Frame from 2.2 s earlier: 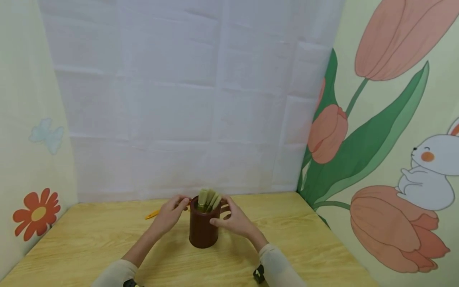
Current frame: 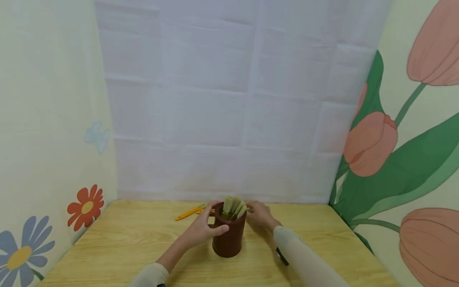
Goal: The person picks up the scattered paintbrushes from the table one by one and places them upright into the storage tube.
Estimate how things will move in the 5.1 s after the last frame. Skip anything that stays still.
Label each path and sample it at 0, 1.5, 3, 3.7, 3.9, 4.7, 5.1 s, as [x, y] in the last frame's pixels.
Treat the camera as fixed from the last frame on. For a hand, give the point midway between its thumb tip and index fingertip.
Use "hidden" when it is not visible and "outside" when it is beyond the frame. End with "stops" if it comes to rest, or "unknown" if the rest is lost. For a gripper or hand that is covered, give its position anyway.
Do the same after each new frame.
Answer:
yellow-handled paintbrush: hidden [252, 219] [238, 193] [230, 210] [229, 214] hidden hidden
right hand: [235, 210] [248, 218] [235, 177] [224, 198] [222, 201] [221, 194] [229, 184]

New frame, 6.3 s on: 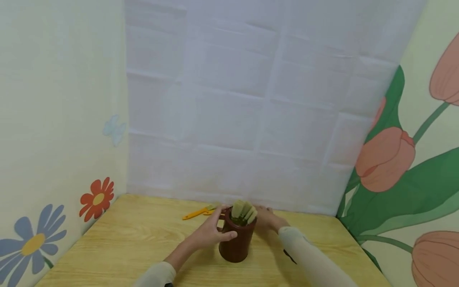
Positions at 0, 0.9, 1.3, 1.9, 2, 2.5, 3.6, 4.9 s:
yellow-handled paintbrush: hidden hidden [257, 222] [258, 217] [258, 215] [258, 204] [253, 202] [234, 210]
right hand: [239, 214] [248, 223] [251, 224] [253, 217] [254, 214] [256, 200] [254, 192] [224, 211]

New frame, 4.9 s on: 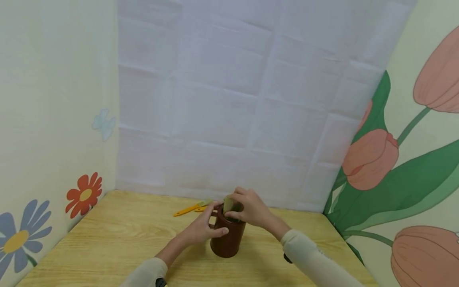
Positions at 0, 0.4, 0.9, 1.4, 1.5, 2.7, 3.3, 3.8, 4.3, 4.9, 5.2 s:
yellow-handled paintbrush: [189, 209] [189, 209] [189, 209] [189, 209] [189, 209] [189, 209] [194, 205] [190, 204] [192, 197] [226, 188] [239, 185]
left hand: [217, 213] [217, 213] [218, 213] [221, 214] [221, 213] [192, 194] [193, 203] [189, 202] [199, 187] [230, 177] [240, 175]
right hand: [217, 208] [218, 205] [232, 196] [234, 210] [236, 211] [244, 210] stops

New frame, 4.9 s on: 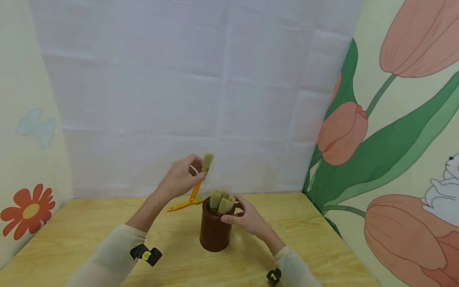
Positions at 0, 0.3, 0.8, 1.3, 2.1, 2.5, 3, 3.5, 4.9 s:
yellow-handled paintbrush: [199, 182] [211, 178] [221, 185] [221, 194] [222, 196] [224, 195] hidden hidden hidden
yellow-handled paintbrush: [186, 204] [186, 204] [186, 204] [186, 204] [186, 204] [186, 204] [186, 204] hidden [196, 202]
left hand: [197, 171] [206, 168] [212, 177] [216, 184] [214, 195] [215, 199] [216, 196] [208, 186] [188, 202]

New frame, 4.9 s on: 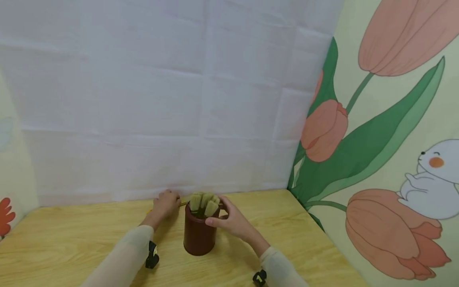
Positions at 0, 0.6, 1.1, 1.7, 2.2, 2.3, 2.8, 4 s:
yellow-handled paintbrush: [179, 204] [175, 200] [171, 196] [183, 181] [197, 173] [200, 179] [200, 195] [201, 208]
left hand: [171, 204] [166, 203] [168, 189] [177, 174] [188, 171] [191, 174] [189, 191] [190, 209]

